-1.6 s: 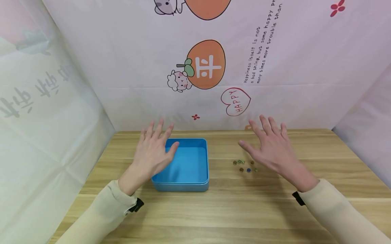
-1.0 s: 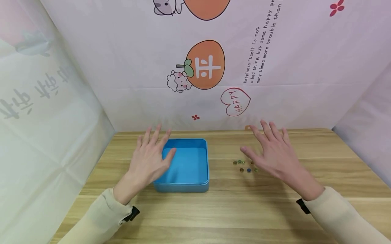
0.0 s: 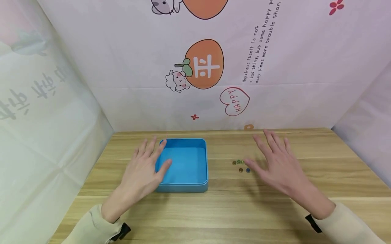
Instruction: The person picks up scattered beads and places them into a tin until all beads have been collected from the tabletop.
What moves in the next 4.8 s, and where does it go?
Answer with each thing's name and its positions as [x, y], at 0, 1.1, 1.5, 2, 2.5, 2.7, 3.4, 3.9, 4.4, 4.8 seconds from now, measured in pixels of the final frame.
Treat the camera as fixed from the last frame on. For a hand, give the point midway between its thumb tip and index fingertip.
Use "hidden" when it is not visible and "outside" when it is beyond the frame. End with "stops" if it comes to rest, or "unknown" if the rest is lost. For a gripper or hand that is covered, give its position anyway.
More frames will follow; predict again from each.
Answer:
left hand: [173, 150] [166, 166] [163, 171] [161, 175] [161, 176] [161, 175] [164, 175] [165, 174] unknown
right hand: [254, 148] [259, 164] [262, 164] [266, 161] [266, 164] [265, 165] [262, 167] [263, 167] [261, 169] [260, 169]

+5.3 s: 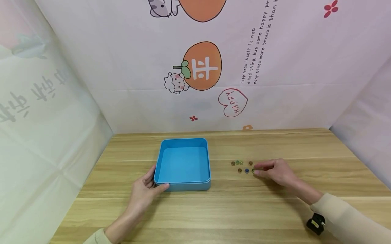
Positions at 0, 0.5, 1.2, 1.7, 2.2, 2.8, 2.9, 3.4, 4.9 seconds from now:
green glass bead: [254, 171] [254, 171] [253, 171] [254, 170] [252, 167] [250, 161] [249, 159] [243, 155] [220, 143]
right hand: [258, 170] [258, 171] [257, 172] [258, 172] [257, 167] [253, 160] [253, 159] [246, 155] [224, 144]

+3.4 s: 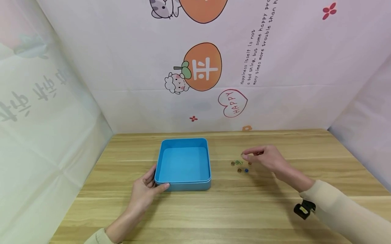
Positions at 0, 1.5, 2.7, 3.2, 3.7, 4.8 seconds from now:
green glass bead: [243, 155] [220, 143] [188, 145] [181, 146] [177, 151] [177, 155]
right hand: [246, 155] [224, 144] [192, 146] [186, 147] [183, 151] [182, 154]

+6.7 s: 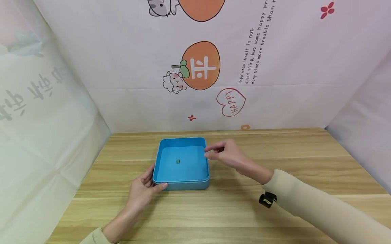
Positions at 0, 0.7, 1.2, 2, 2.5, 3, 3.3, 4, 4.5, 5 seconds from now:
right hand: [208, 154] [229, 160] [237, 163] [248, 164] [254, 163] [255, 162] [254, 162] [252, 162] [252, 163] [252, 160]

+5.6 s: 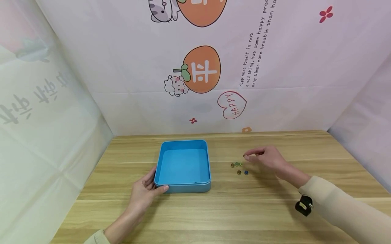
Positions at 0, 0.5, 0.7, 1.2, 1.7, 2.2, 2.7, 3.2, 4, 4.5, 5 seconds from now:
reddish-brown glass bead: [244, 156] [242, 153] [240, 151] [233, 147] [222, 145] [210, 146] [201, 145] [189, 145] [178, 149] [176, 154] [177, 156]
right hand: [248, 157] [245, 154] [244, 152] [237, 148] [227, 146] [216, 147] [204, 147] [193, 147] [183, 151] [181, 154] [182, 156]

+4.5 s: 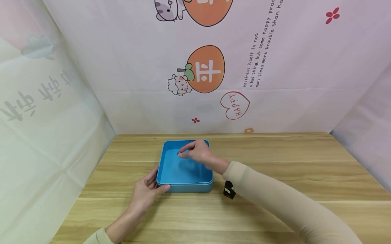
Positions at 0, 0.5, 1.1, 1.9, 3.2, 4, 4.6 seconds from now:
reddish-brown glass bead: [179, 154] [180, 156] [183, 169] [183, 169] hidden hidden hidden
right hand: [183, 154] [184, 156] [188, 152] [222, 163] [257, 170] [254, 172] [252, 174]

